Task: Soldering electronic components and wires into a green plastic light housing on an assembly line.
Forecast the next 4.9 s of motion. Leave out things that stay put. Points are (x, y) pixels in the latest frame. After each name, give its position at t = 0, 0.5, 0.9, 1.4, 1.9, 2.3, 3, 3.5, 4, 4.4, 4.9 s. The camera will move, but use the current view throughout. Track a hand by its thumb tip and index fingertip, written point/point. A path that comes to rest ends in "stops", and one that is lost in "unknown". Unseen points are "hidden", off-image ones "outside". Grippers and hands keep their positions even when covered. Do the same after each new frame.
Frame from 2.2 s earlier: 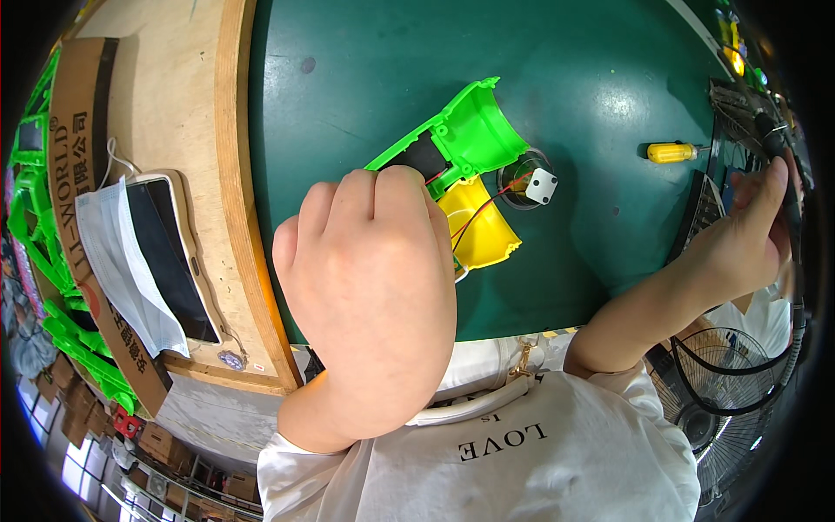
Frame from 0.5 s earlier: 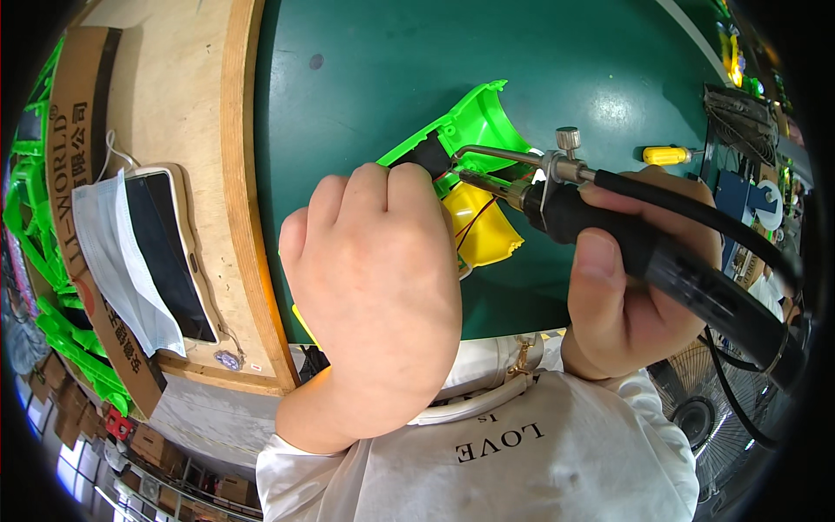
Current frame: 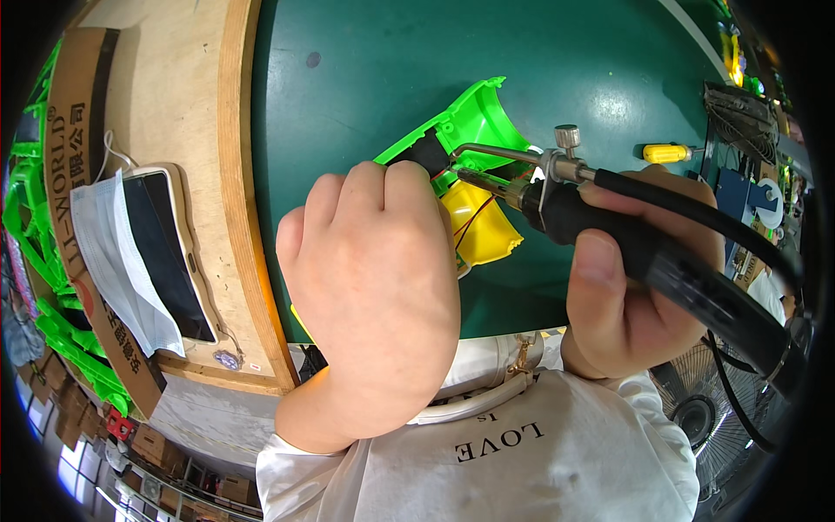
soldering iron with solder feed tube: (581, 217) (588, 216) (693, 178) (744, 206) (694, 352) (672, 321) (675, 326) (677, 330) (693, 373) (702, 320) (664, 249)
right hand: (562, 261)/(587, 190) (583, 256)/(605, 178) (745, 206)/(709, 142) (769, 255)/(759, 204) (698, 350)/(698, 339) (674, 311)/(677, 305) unknown

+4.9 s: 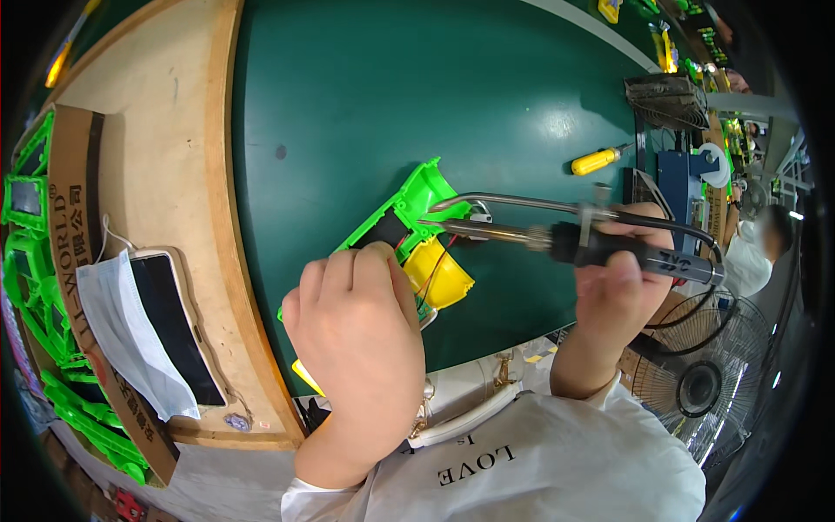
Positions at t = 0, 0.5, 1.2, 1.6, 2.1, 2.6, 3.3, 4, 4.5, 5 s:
soldering iron with solder feed tube: (587, 245) (649, 301) (661, 241) (689, 302) (655, 290) (653, 292) (661, 287) stops
left hand: (386, 267)/(382, 262) (384, 272)/(378, 267) (379, 274)/(376, 267) (362, 270)/(359, 264) (345, 261)/(341, 254) (337, 257)/(330, 247) stops
right hand: (609, 262)/(602, 217) (670, 351)/(670, 289) (692, 262)/(668, 229) (701, 310)/(693, 294) (659, 293)/(658, 283) (656, 293)/(653, 284) (667, 287)/(662, 283) (671, 292)/(668, 289) (672, 297)/(669, 293) (668, 293)/(666, 287)

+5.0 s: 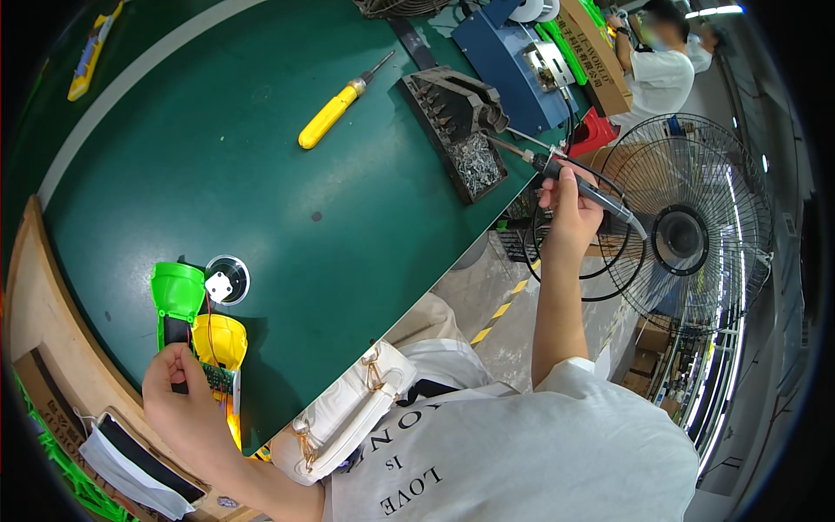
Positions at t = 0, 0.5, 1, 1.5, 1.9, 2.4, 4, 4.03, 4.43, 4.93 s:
soldering iron with solder feed tube: (555, 168) (552, 168) (549, 167) (551, 171) (544, 171) (566, 207) (195, 296) (195, 297) (191, 298) (189, 301)
right hand: (563, 167)/(557, 162) (563, 169)/(556, 162) (559, 167)/(553, 160) (557, 170)/(556, 163) (549, 174)/(553, 164) (578, 202)/(569, 188) (202, 315)/(184, 283) stops

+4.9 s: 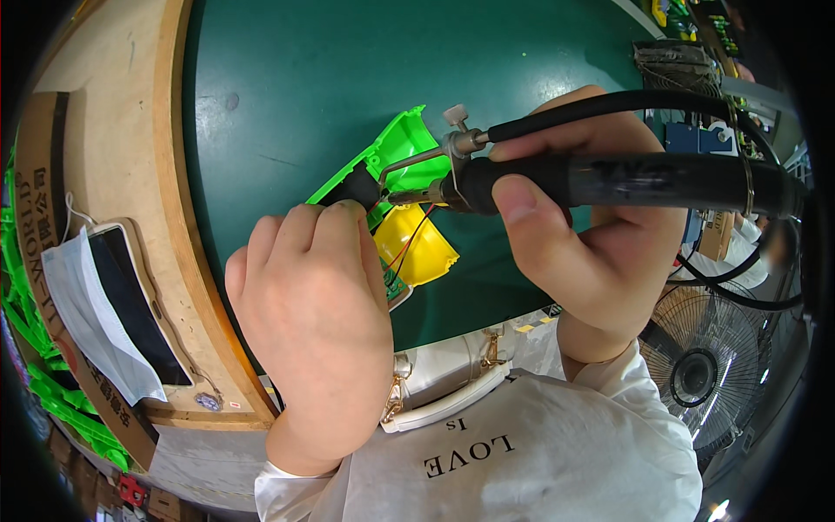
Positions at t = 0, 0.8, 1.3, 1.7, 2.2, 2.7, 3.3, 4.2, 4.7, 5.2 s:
soldering iron with solder feed tube: (502, 184) (500, 184) (499, 181) (499, 183) (501, 183) (503, 181) (504, 179) (540, 161) (622, 58) (617, 62)
left hand: (350, 233)/(348, 224) (352, 233)/(349, 224) (353, 227)/(347, 224) (350, 228)/(344, 225) (356, 228)/(351, 222) (356, 229)/(351, 223) (351, 225)/(349, 220) (354, 224)/(347, 225) (354, 233)/(351, 226) (336, 239)/(322, 230)
right hand: (500, 207)/(505, 157) (498, 202)/(501, 154) (496, 201)/(502, 148) (497, 204)/(503, 150) (500, 203)/(507, 152) (526, 200)/(533, 147) (508, 201)/(509, 152) (597, 155)/(589, 116) (663, 67)/(622, 46) (652, 65)/(619, 59)

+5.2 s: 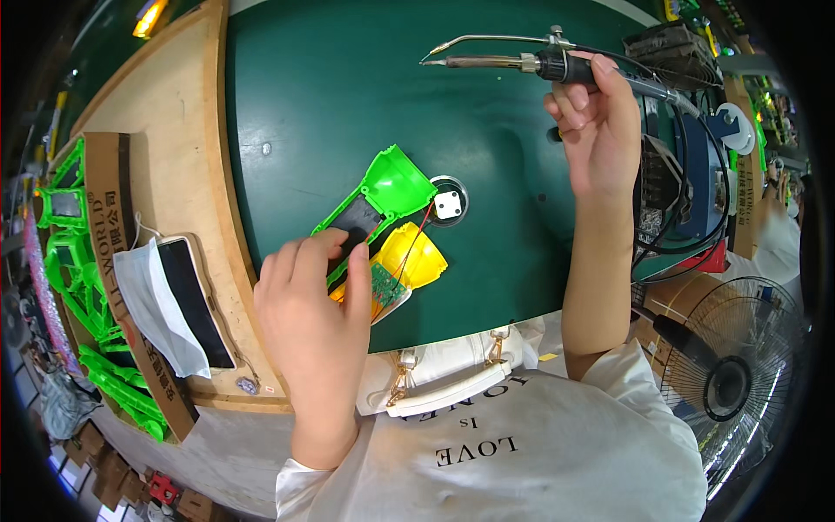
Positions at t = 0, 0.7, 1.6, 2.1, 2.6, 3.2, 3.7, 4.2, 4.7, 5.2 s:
soldering iron with solder feed tube: (571, 68) (589, 70) (626, 94) (631, 116) (674, 140) (643, 118) (586, 255) (586, 222) (579, 216) (590, 215)
green plastic light housing: (356, 222) (352, 229) (326, 175) outside outside stops
yellow housing with circuit board and reflector: (386, 282) (386, 282) (333, 206) outside outside stops
yellow housing with circuit board and reflector: hidden hidden outside outside outside (517, 65) (482, 247) (468, 308) stops
green plastic light housing: hidden hidden hidden hidden hidden hidden hidden (85, 374) (102, 299) (118, 346)
left hand: (350, 252)/(338, 245) (323, 266)/(311, 246) (343, 224)/(294, 183) outside outside (406, 99)/(394, 40) (420, 269)/(403, 222) (216, 368)/(181, 375) (115, 286)/(103, 276) (167, 346)/(151, 347)
right hand: (605, 60)/(573, 64) (611, 58)/(591, 64) (627, 89)/(628, 85) (629, 110)/(633, 106) (681, 147)/(677, 135) (649, 116)/(642, 105) (593, 264)/(589, 242) (602, 230)/(593, 211) (597, 225)/(587, 208) (605, 220)/(595, 204)

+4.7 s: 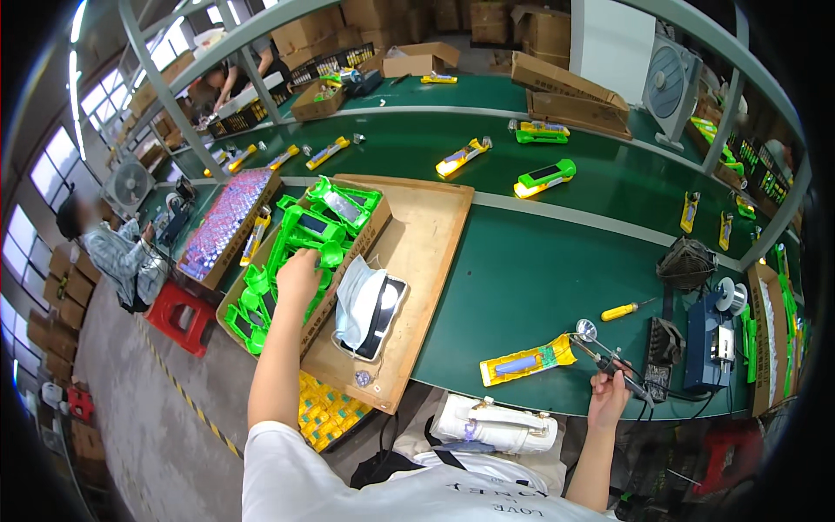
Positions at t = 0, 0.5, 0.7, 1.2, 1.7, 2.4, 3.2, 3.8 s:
soldering iron with solder feed tube: (609, 368) (618, 371) (617, 369) (614, 373) (619, 385) (626, 371) (622, 373) (605, 311)
green plastic light housing: (305, 265) (394, 267) (485, 317) (517, 330) (521, 343) (517, 332) stops
left hand: (317, 270)/(316, 258) (397, 295)/(401, 284) (488, 331)/(491, 323) (526, 345)/(527, 339) (559, 362)/(556, 349) (556, 354)/(557, 348) (481, 356)/(478, 353) (490, 364)/(491, 355)
right hand: (620, 373)/(616, 364) (627, 373)/(622, 364) (629, 374)/(624, 363) (626, 378)/(621, 366) (630, 391)/(626, 380) (636, 378)/(633, 366) (635, 381)/(628, 369) (627, 307)/(604, 297)

